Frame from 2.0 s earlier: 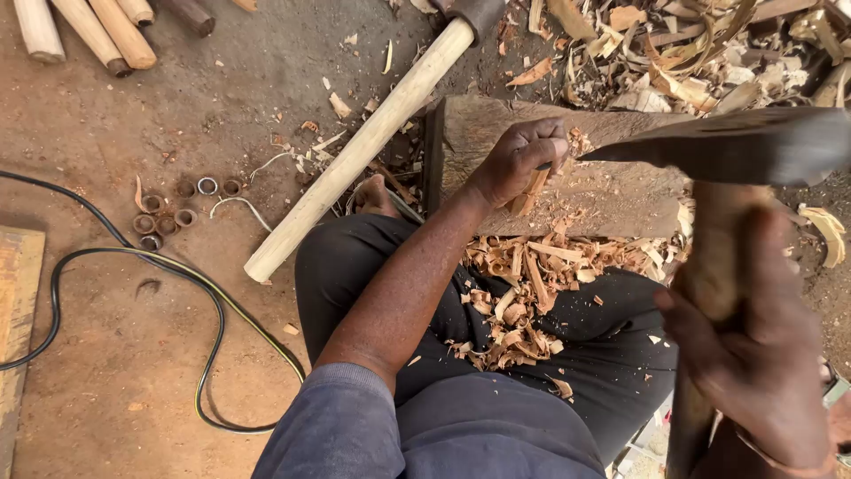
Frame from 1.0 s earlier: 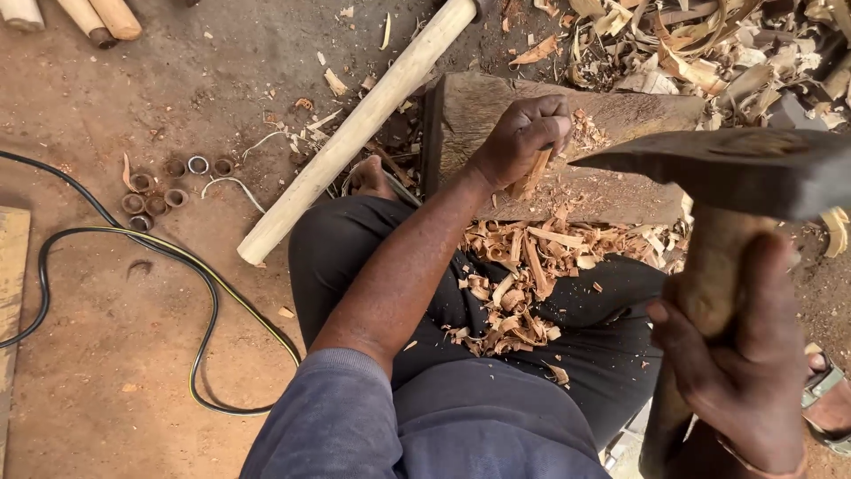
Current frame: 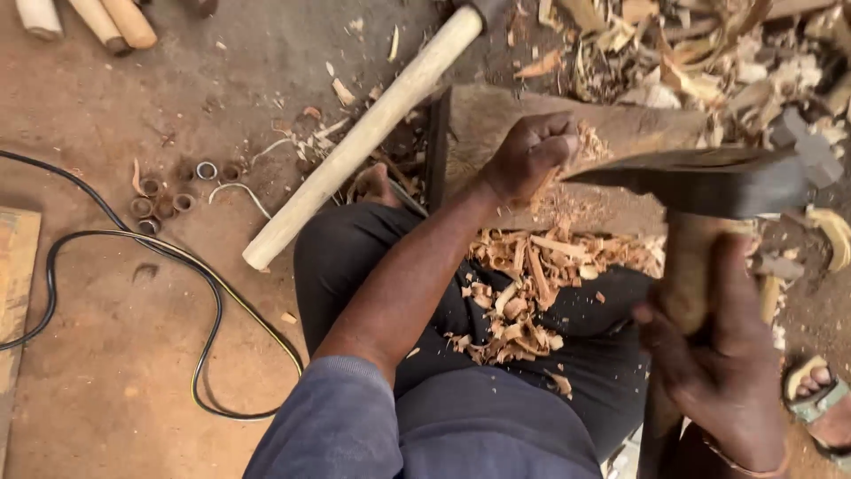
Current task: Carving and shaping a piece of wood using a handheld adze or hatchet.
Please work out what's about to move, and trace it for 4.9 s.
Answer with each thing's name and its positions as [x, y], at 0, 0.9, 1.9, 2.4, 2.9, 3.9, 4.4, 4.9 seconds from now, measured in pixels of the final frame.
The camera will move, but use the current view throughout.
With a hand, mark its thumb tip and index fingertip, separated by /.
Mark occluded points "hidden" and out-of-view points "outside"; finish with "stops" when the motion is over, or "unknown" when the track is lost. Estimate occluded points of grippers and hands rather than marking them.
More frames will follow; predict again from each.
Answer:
short carved wooden handle piece: [543, 184] [528, 172] [539, 193] [541, 181] [539, 184] [533, 189] stops
left hand: [562, 145]/[548, 160] [541, 106]/[550, 148] [573, 154]/[559, 165] [575, 146]/[562, 158] [568, 142]/[564, 152] [567, 148]/[555, 157] [573, 151]/[557, 161] [573, 157]/[549, 161]
right hand: [652, 323]/[736, 236] [571, 310]/[616, 239] [605, 297]/[655, 221] [590, 291]/[617, 219] [574, 303]/[594, 227] [651, 324]/[735, 243] [661, 326]/[770, 249] [709, 329]/outside

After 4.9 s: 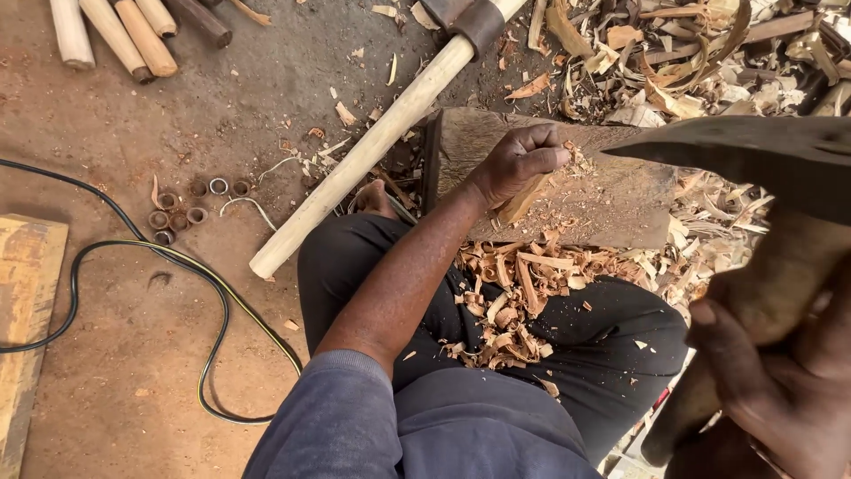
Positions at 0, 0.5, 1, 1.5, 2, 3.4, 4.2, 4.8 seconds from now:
short carved wooden handle piece: [525, 194] [522, 193] [520, 196] [509, 154] [499, 163] [512, 148] [531, 163] [528, 181]
left hand: [562, 158]/[539, 164] [567, 150]/[552, 159] [566, 153]/[546, 159] [523, 144]/[523, 125] [486, 187]/[484, 138] [514, 105]/[523, 98] [534, 105]/[549, 124] [543, 136]/[542, 137]
right hand: [688, 312]/[834, 221] [685, 307]/[788, 248] [678, 321]/[777, 245] [559, 249]/[597, 184] [558, 252]/[601, 188] outside/[770, 232] [591, 279]/[629, 213] [596, 265]/[649, 184]

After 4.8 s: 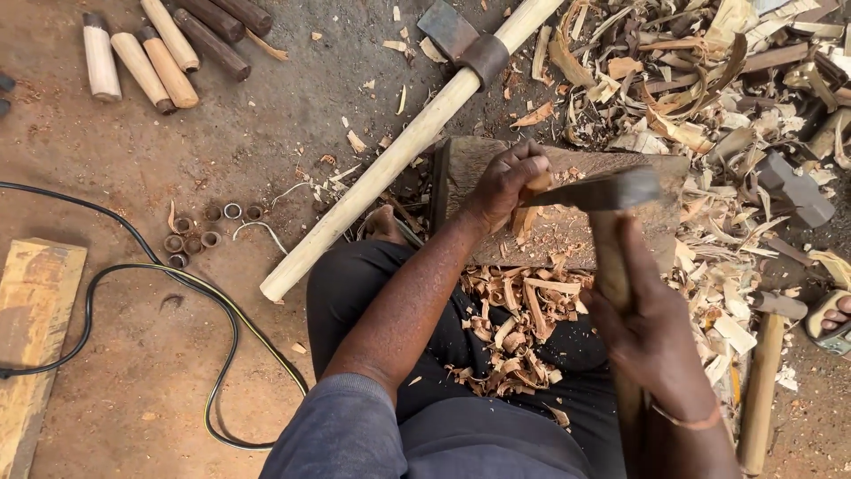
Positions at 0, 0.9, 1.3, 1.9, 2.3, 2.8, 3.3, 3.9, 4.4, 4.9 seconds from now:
right hand: [595, 293]/[644, 215] [642, 314]/[714, 227] [659, 318]/[754, 233] [651, 308]/[740, 223] [672, 311]/[782, 225] [658, 300]/[743, 216] [619, 300]/[682, 220] [591, 295]/[632, 214] [582, 302]/[610, 226] [576, 309]/[581, 243]

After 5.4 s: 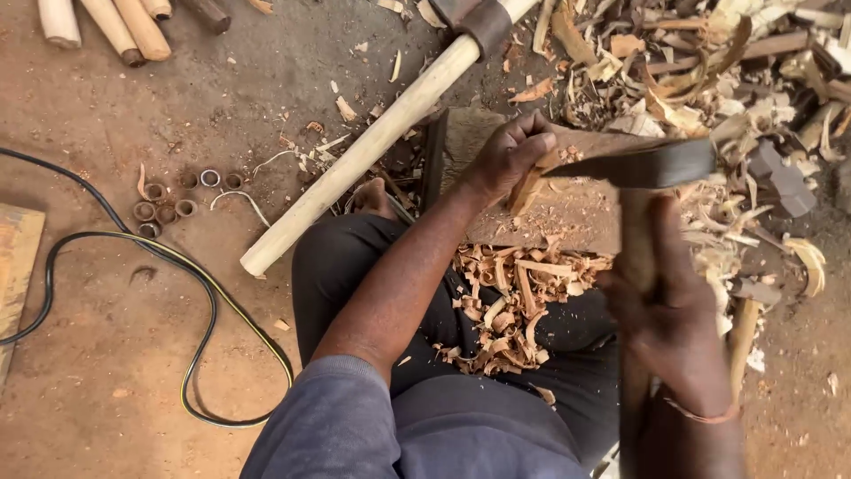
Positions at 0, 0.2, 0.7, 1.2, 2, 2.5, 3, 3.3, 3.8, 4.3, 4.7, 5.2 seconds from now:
short carved wooden handle piece: [532, 180] [534, 186] [531, 182] [533, 183] [527, 181] [532, 182] [533, 179] [523, 182] [520, 176] [511, 172] [526, 175] [523, 176]
left hand: [547, 144]/[542, 148] [552, 149]/[550, 151] [549, 142]/[545, 144] [547, 141]/[546, 145] [547, 138]/[548, 145] [547, 135]/[550, 143] [544, 135]/[548, 144] [535, 128]/[541, 138] [533, 130]/[537, 137] [524, 123]/[524, 130] [558, 138]/[544, 133] [551, 137]/[538, 140]
right hand: [609, 285]/[663, 204] [672, 311]/[805, 224] [619, 299]/[682, 219] [623, 297]/[696, 218] [658, 286]/[756, 199] [634, 305]/[716, 222] [663, 297]/[781, 210] [564, 302]/[586, 225] [560, 297]/[592, 221] [549, 293]/[590, 232] [586, 293]/[620, 216] [574, 284]/[603, 211]

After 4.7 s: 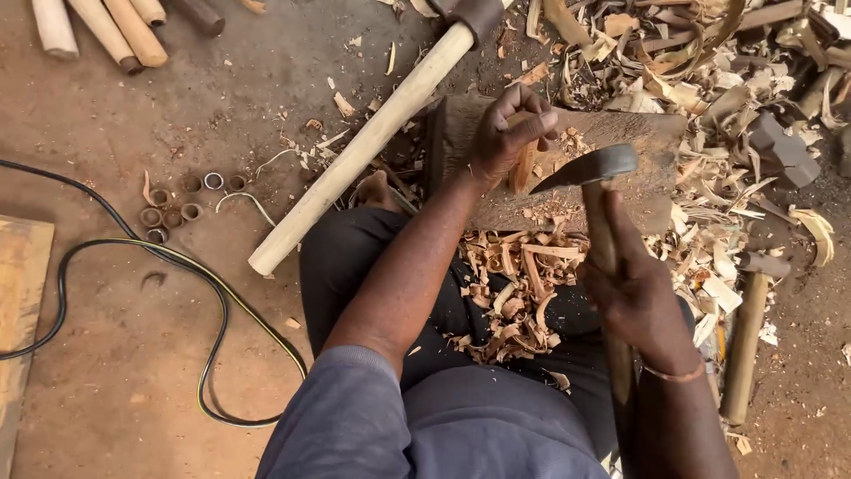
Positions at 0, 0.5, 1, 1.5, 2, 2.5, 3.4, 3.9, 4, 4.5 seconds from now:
left hand: [552, 119]/[538, 115] [545, 120]/[533, 123] [543, 110]/[530, 121] [549, 110]/[525, 103] [536, 92]/[535, 99] [552, 115]/[542, 114] [562, 118]/[551, 112] [534, 96]/[551, 117] [534, 101]/[545, 120] [544, 101]/[547, 133]
right hand: [589, 277]/[619, 195] [576, 268]/[602, 191] [579, 262]/[612, 181] [580, 279]/[620, 214] [574, 278]/[621, 213] [573, 279]/[622, 213] [571, 281]/[620, 214] [572, 280]/[623, 209] [574, 279]/[626, 210] [618, 285]/[682, 196]

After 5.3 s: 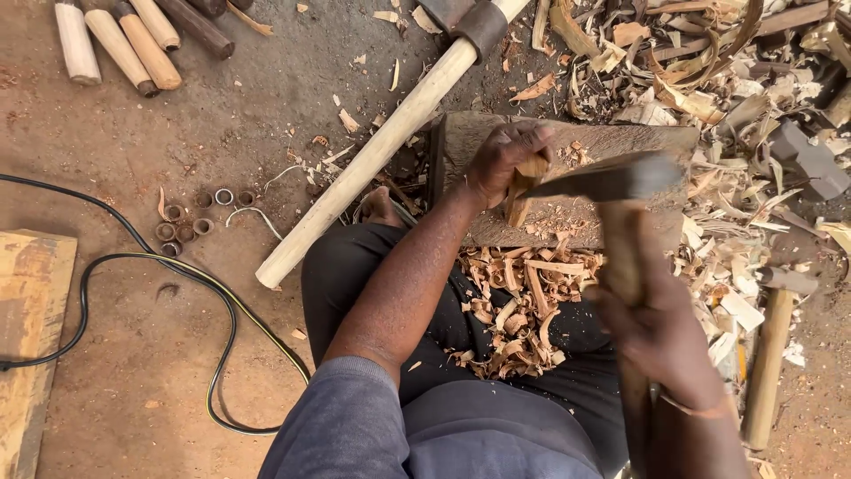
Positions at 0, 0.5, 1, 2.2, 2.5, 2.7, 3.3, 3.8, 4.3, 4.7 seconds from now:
left hand: [538, 121]/[540, 149] [535, 130]/[540, 146] [551, 142]/[551, 151] [556, 140]/[563, 146] [553, 136]/[565, 140] [547, 133]/[558, 141] [544, 131]/[559, 137] [543, 130]/[556, 136] [548, 129]/[559, 141] [545, 122]/[552, 135]
right hand: [592, 295]/[636, 208] [650, 302]/[752, 217] [677, 313]/[819, 233] [633, 305]/[695, 223] [673, 314]/[799, 222] [615, 294]/[674, 210] [584, 289]/[614, 202] [601, 291]/[656, 206] [611, 290]/[656, 196] [600, 288]/[645, 197]

